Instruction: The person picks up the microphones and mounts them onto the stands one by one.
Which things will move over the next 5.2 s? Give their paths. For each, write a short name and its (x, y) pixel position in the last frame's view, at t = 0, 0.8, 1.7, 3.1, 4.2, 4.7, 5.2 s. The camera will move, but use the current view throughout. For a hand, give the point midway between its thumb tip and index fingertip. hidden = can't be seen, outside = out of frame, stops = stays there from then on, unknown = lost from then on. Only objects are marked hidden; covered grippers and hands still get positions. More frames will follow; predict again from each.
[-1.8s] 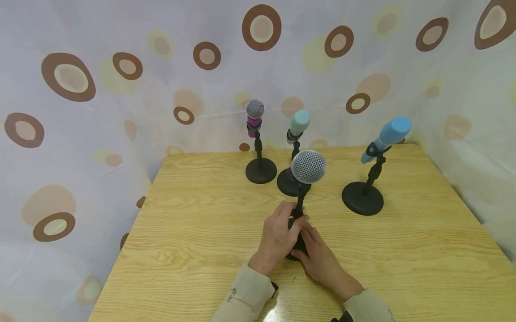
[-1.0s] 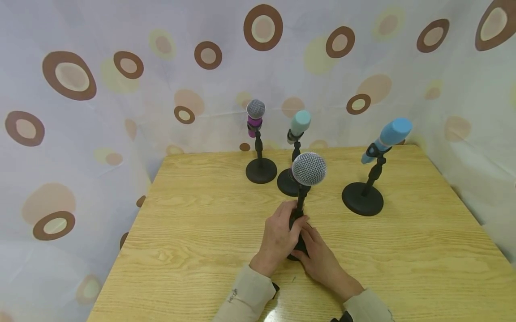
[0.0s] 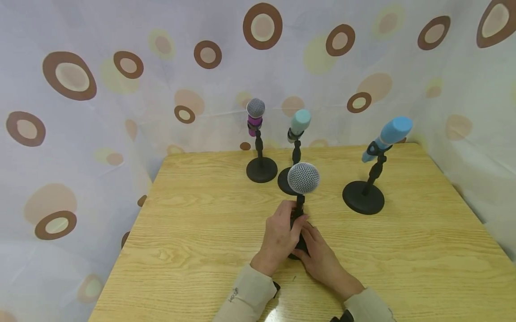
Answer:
left hand: (309, 210) (308, 209) (307, 204) (308, 210) (315, 213) (297, 228) (297, 229)

